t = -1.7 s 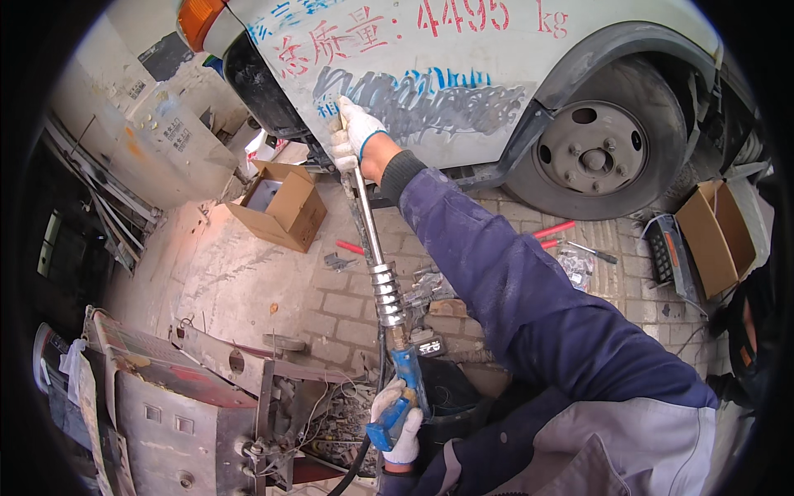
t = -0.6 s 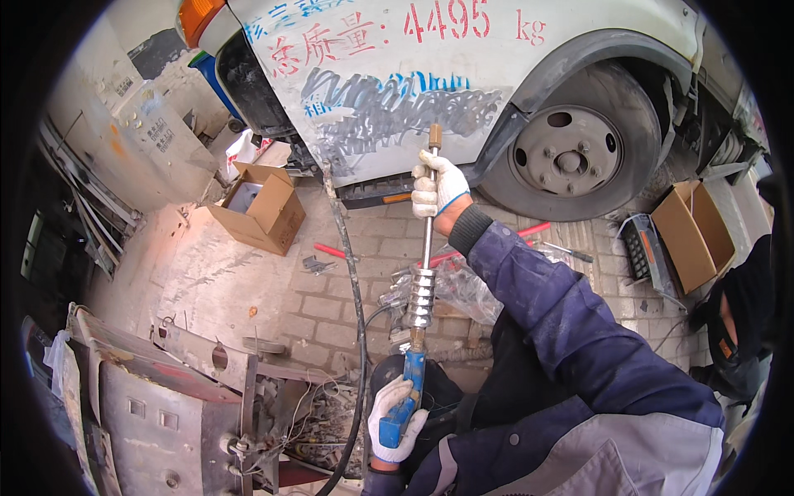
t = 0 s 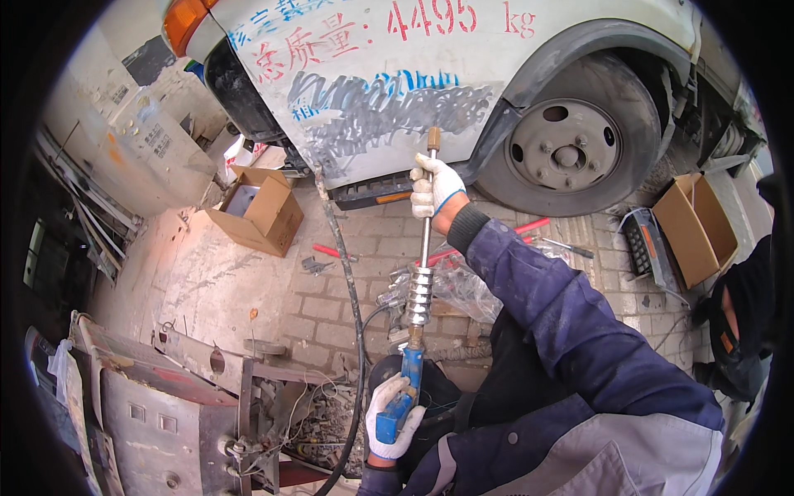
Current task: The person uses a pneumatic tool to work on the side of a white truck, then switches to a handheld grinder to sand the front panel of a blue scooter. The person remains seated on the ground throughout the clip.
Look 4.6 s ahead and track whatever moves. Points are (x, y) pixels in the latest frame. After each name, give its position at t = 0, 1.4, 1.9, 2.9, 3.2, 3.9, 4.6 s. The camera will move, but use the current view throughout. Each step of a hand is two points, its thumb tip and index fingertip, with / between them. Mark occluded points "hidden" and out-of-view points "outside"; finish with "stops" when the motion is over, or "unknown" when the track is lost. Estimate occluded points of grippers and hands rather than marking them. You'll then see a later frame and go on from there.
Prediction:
slide-hammer dent puller with blue grip: (423, 278) (420, 294) (423, 290) (425, 283) (429, 282) (422, 283) (429, 279)
left hand: (427, 409)/(405, 384) (435, 409)/(416, 389) (429, 405)/(406, 382) (432, 403)/(423, 393) (440, 412)/(410, 398) (437, 425)/(401, 411) (444, 418)/(408, 397)
right hand: (419, 154)/(421, 175) (414, 189)/(413, 204) (406, 213)/(406, 229) (422, 117)/(406, 135) (431, 119)/(434, 139) (415, 122)/(405, 140) (420, 120)/(414, 137)

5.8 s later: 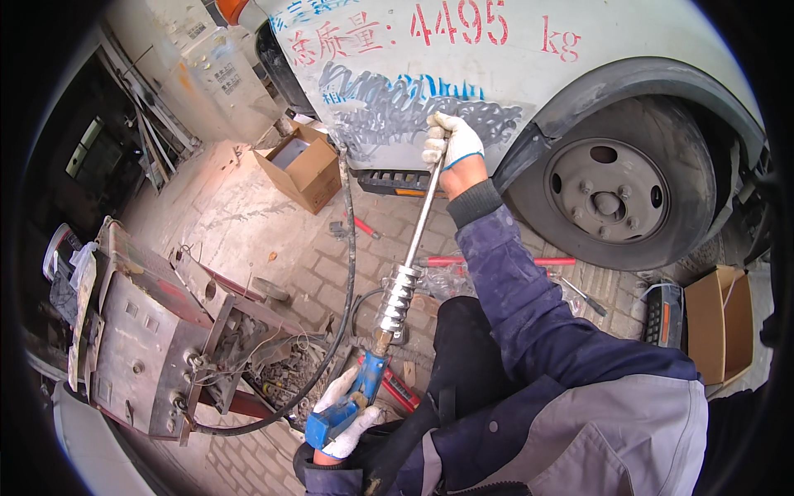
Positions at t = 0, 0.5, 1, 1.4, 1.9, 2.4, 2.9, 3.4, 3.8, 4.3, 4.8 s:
left hand: (382, 412)/(353, 372) (386, 422)/(358, 403) (384, 423)/(360, 388) (387, 425)/(366, 390) (385, 428)/(365, 394) stops
right hand: (441, 114)/(435, 120) (443, 112)/(432, 121) (429, 174)/(405, 187) (420, 165)/(413, 182) (403, 220)/(402, 234) (418, 205)/(401, 227) (444, 105)/(441, 114) (458, 103)/(460, 119) (445, 104)/(442, 117) (444, 115)/(436, 111) (439, 115)/(430, 112)

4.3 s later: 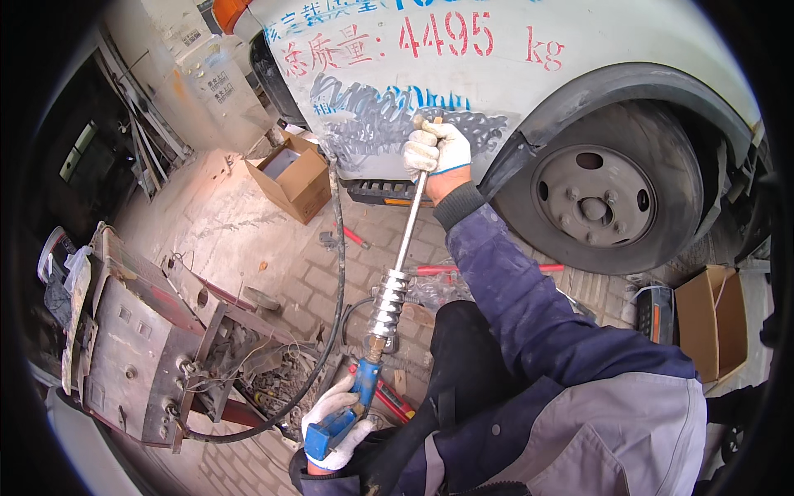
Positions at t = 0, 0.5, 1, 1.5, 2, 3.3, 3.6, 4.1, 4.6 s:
right hand: (432, 125)/(423, 121) (426, 126)/(418, 122) (427, 124)/(410, 125) (395, 207)/(395, 224) (386, 244)/(386, 257) (433, 104)/(433, 117) (444, 101)/(450, 119) (442, 99)/(441, 116) (434, 121)/(429, 131)

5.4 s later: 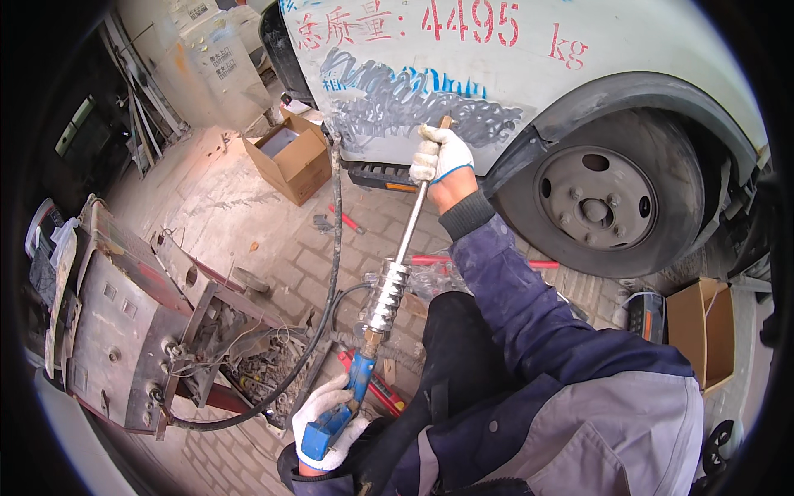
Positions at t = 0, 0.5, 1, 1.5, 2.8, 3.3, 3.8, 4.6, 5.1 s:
slide-hammer dent puller with blue grip: (396, 273) (422, 271) (430, 268) (431, 267) (431, 279) (431, 279) (428, 278) (428, 271) (415, 275)
left hand: (372, 426)/(349, 396) (384, 427)/(360, 394) (387, 422)/(363, 389) (391, 422)/(366, 397) (392, 427)/(370, 392) (389, 421)/(375, 391) (392, 419)/(377, 391) (390, 418)/(376, 389) (381, 422)/(367, 394)
right hand: (430, 129)/(428, 134) (467, 124)/(462, 127) (477, 125)/(471, 127) (478, 125)/(469, 128) (458, 155)/(455, 170) (500, 122)/(475, 134) (504, 101)/(508, 115) (499, 99)/(501, 113) (465, 126)/(457, 133)

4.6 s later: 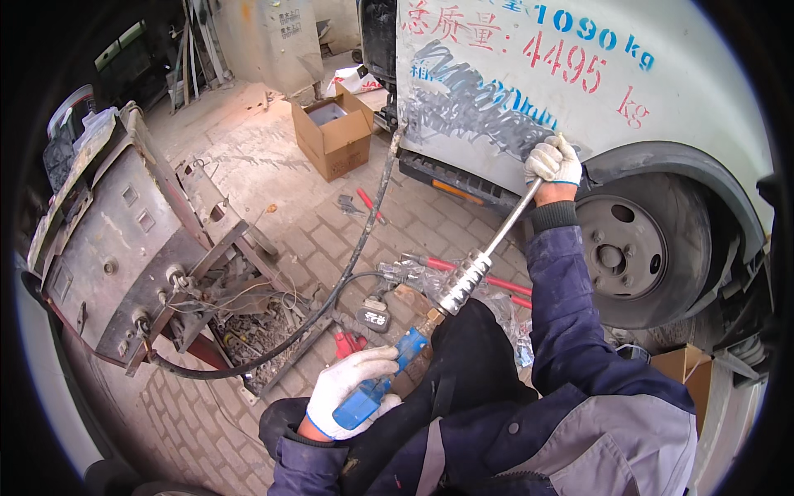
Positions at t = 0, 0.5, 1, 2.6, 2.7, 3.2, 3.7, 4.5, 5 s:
slide-hammer dent puller with blue grip: (473, 265) (460, 265) (423, 255) (449, 306) (444, 304) (418, 310) (421, 310) (436, 283) (436, 283)
left hand: (400, 402)/(396, 368) (390, 404)/(386, 372) (383, 405)/(366, 370) (325, 319)/(313, 298) (343, 321)/(330, 295) (377, 253)/(363, 210) (437, 111)/(431, 68) (465, 158)/(496, 148) (454, 139)/(482, 125)
right hand: (561, 134)/(560, 147) (526, 148)/(519, 153) (463, 129)/(453, 133) (471, 278)/(456, 288) (462, 276)/(451, 284) (419, 295)/(422, 299) (430, 304)/(426, 307) (495, 347)/(484, 351) (472, 391)/(469, 392)

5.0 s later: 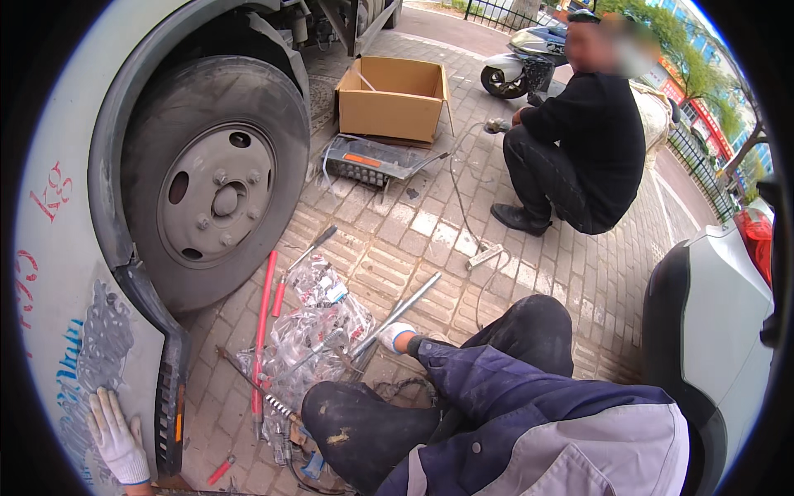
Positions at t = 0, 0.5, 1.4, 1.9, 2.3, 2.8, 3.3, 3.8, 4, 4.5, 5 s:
hammer with silver metal handle: (392, 320) (392, 319) (403, 329) (403, 294) (345, 304) (220, 356) (152, 376) (167, 386) (151, 378) (150, 377) (360, 295)
left hand: (127, 418)/(104, 390) (127, 408)/(106, 381) (126, 410)/(103, 385) (114, 421)/(93, 388) (100, 424)/(70, 394) (113, 434)/(75, 410) (113, 434)/(76, 409) (114, 433)/(77, 409) (114, 434)/(77, 409) (114, 432)/(77, 409) (107, 431)/(74, 413)
right hand: (382, 339)/(384, 340) (382, 337)/(383, 337) (390, 341)/(389, 340) (387, 319)/(384, 317) (340, 311)/(338, 303) (245, 350)/(240, 326) (181, 382)/(180, 334) (190, 387)/(186, 340) (180, 383)/(179, 335) (176, 385)/(181, 338) (359, 312)/(365, 290)

